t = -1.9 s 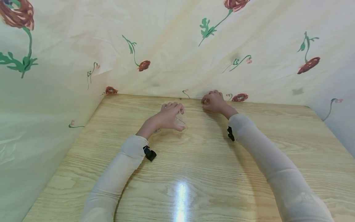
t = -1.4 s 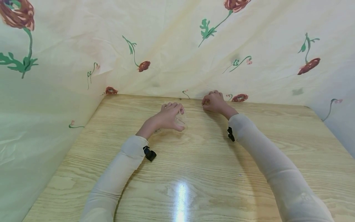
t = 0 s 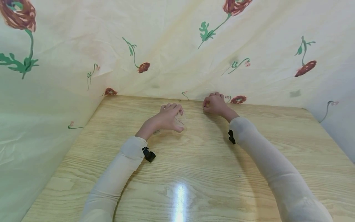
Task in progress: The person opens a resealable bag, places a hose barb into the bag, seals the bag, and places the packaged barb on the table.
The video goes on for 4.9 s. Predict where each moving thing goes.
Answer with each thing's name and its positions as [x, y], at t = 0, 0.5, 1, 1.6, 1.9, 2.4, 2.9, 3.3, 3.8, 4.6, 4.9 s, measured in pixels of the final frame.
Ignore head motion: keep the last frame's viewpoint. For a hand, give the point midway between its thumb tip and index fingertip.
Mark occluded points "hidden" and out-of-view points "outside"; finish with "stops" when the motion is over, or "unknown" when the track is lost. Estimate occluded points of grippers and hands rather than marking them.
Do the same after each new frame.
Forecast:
small metal hose barb: hidden [204, 105] [204, 104] [203, 103] [202, 103] [201, 103] [199, 102] [199, 102] [198, 102] stops
right hand: [210, 108] [211, 106] [211, 105] [211, 104] [209, 103] [207, 103] [205, 102] [204, 102] stops

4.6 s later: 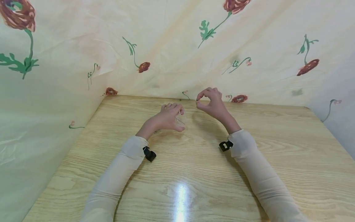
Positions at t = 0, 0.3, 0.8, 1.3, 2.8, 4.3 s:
small metal hose barb: [196, 101] [196, 101] [195, 102] [194, 103] [187, 107] [184, 109]
right hand: [203, 101] [202, 102] [201, 102] [200, 104] [194, 107] [190, 110]

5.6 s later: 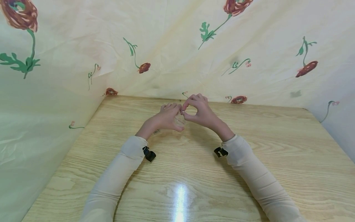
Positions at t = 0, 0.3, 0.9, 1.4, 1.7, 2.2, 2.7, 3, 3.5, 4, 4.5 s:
right hand: [189, 113] [188, 113] [188, 113] [189, 111] [191, 109] [193, 99] [193, 93] [192, 95] [190, 99] [187, 100] [186, 102]

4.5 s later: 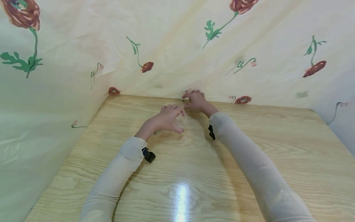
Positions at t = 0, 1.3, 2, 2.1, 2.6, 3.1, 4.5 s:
small metal hose barb: [184, 101] hidden hidden hidden hidden [189, 109] [192, 111]
right hand: [189, 102] [191, 106] [193, 108] [194, 109] [195, 111] [197, 112] [198, 112]

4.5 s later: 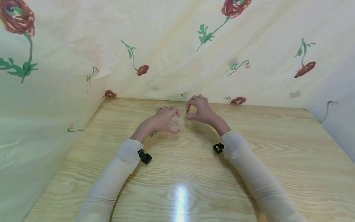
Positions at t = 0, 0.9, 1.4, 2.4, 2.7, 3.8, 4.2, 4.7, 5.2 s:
small metal hose barb: [187, 112] [193, 109] [193, 108] [190, 108] [189, 109] [185, 112] [184, 114] [183, 116] hidden
right hand: [194, 113] [199, 110] [200, 109] [197, 109] [196, 110] [192, 113] [191, 114] [190, 116] [188, 118]

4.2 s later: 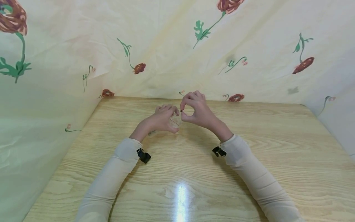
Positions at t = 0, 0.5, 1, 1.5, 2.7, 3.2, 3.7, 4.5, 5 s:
clear resealable plastic bag: [175, 121] [174, 121] [174, 122] [174, 122] [173, 121] [173, 121] [173, 121] [171, 113] [171, 112]
left hand: [184, 123] [184, 123] [184, 122] [184, 123] [184, 122] [183, 122] [183, 122] [183, 113] [182, 111]
right hand: [188, 112] [187, 114] [185, 116] stops

